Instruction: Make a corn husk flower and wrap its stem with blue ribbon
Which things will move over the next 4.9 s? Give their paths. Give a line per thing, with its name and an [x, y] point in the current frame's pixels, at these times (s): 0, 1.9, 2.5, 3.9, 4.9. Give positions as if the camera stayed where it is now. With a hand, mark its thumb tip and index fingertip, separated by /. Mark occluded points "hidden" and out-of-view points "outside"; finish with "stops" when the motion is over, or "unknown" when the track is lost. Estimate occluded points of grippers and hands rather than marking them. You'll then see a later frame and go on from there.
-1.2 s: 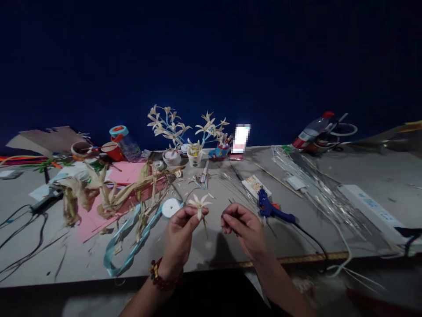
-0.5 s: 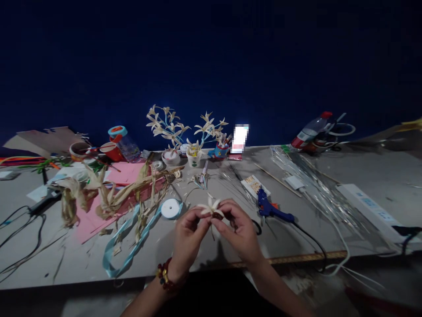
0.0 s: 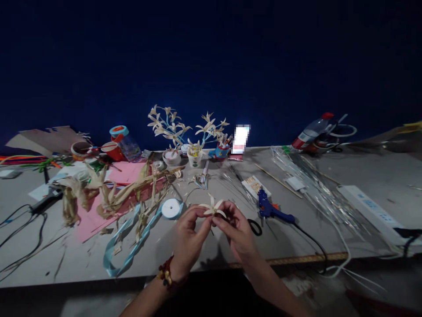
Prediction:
corn husk flower: [213, 210] [218, 202] [215, 225] [204, 214] [212, 213]
right hand: [214, 218]/[219, 214] [218, 221]/[220, 223] [222, 249]/[223, 249] [209, 231]/[208, 241] [214, 220]/[215, 221]

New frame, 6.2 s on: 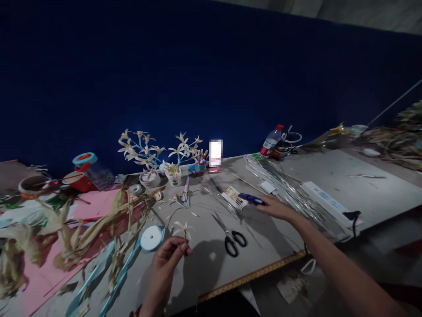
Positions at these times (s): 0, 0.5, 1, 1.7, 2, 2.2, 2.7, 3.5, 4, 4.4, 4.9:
corn husk flower: [185, 231] [184, 223] [188, 223] [185, 222] [185, 222] [184, 223] [184, 223] [184, 223] [183, 223] [183, 222] [174, 232]
blue hot glue gun: [253, 200] [273, 196] [237, 250] [228, 248] [228, 248] [228, 249] [228, 250] [229, 252] [229, 255] [238, 245] [254, 213]
right hand: [255, 206]/[250, 204] [266, 203]/[264, 203] [225, 256]/[223, 243] [216, 254]/[218, 248] unknown

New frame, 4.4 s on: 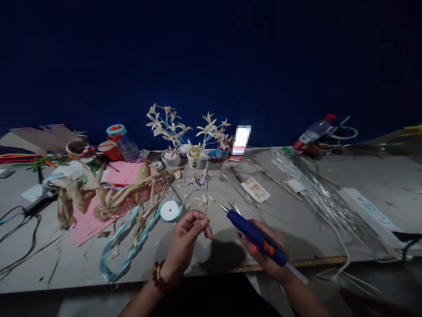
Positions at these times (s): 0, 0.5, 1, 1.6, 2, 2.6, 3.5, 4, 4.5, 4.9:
corn husk flower: [205, 203] [195, 210] [174, 213] [18, 293] [33, 277] [199, 212] [204, 215] [204, 210] [207, 213] [208, 212]
blue hot glue gun: [256, 236] [274, 210] [274, 211] stops
light blue ribbon: [121, 245] [121, 245] [121, 245] [104, 261] [107, 288] [218, 243] [225, 263] [220, 239] [222, 237] [214, 242]
left hand: [207, 218]/[205, 221] [200, 223]/[198, 224] [176, 225]/[175, 225] [50, 284]/[42, 290] [70, 268]/[65, 274] [205, 227]/[203, 230] [206, 231]/[205, 234] [207, 224]/[204, 226] [209, 229]/[206, 229] [209, 229]/[205, 230]
right hand: [243, 239]/[243, 229] [282, 218]/[278, 208] unknown

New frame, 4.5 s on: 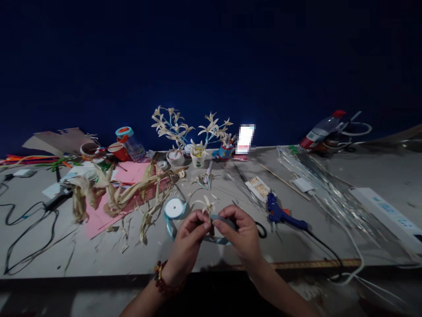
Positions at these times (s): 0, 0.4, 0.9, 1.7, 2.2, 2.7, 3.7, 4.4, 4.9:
light blue ribbon: [219, 225] [213, 230] [213, 230] [164, 232] [164, 234] [160, 233] [159, 228] stops
right hand: [214, 220]/[219, 222] [212, 217]/[218, 220] [212, 214]/[220, 221] [212, 217]/[218, 209] [211, 215]/[217, 209] [211, 217]/[214, 215] [211, 229]/[211, 235] [212, 225]/[216, 238] [212, 227]/[214, 237]

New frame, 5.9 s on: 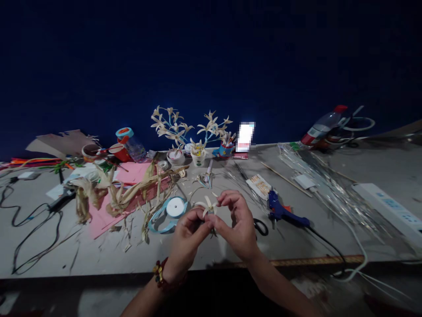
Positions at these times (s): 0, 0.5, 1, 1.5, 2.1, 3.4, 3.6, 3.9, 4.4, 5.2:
left hand: [212, 220]/[207, 222] [211, 218]/[207, 223] [210, 220]/[207, 225] [209, 219]/[207, 225] [212, 226]/[208, 225] [212, 226]/[212, 226] [213, 225]/[213, 224] [210, 222]/[209, 218] [208, 214]/[206, 214] [207, 211]/[206, 208]
right hand: [213, 214]/[223, 206] [215, 215]/[217, 217] [214, 216]/[216, 220] [214, 216]/[216, 221] [215, 219]/[211, 206] [216, 225]/[217, 223] [213, 223]/[218, 223] [213, 220]/[215, 220] [213, 215]/[214, 212] [213, 211]/[212, 214]

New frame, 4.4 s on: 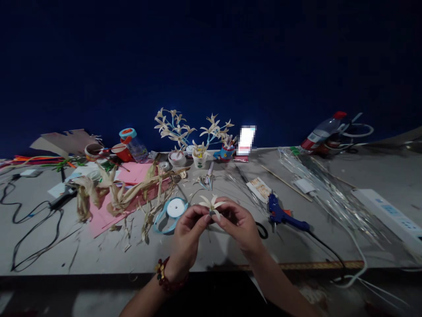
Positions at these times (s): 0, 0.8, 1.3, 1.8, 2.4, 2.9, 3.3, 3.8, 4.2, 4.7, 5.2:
corn husk flower: [212, 206] [211, 205] [209, 205] [206, 207] stops
light blue ribbon: [163, 230] [162, 230] [166, 234] [170, 226] [172, 227] [169, 233] [166, 233] [165, 233] [165, 232] stops
left hand: [210, 215]/[208, 214] [208, 211]/[207, 209] [208, 211]/[206, 209] [207, 213]/[205, 210] [208, 213]/[207, 208] [206, 212]/[203, 207] [205, 212]/[201, 209] [203, 215]/[198, 211] [204, 212]/[200, 209] stops
right hand: [215, 216]/[215, 213] [214, 212]/[213, 215] [215, 213]/[213, 213] [213, 214]/[212, 215] [213, 215]/[211, 214] [211, 214]/[209, 215] [210, 213]/[209, 214] [209, 211]/[211, 216] [209, 211]/[209, 215] [210, 212]/[207, 214] [211, 214]/[211, 215]

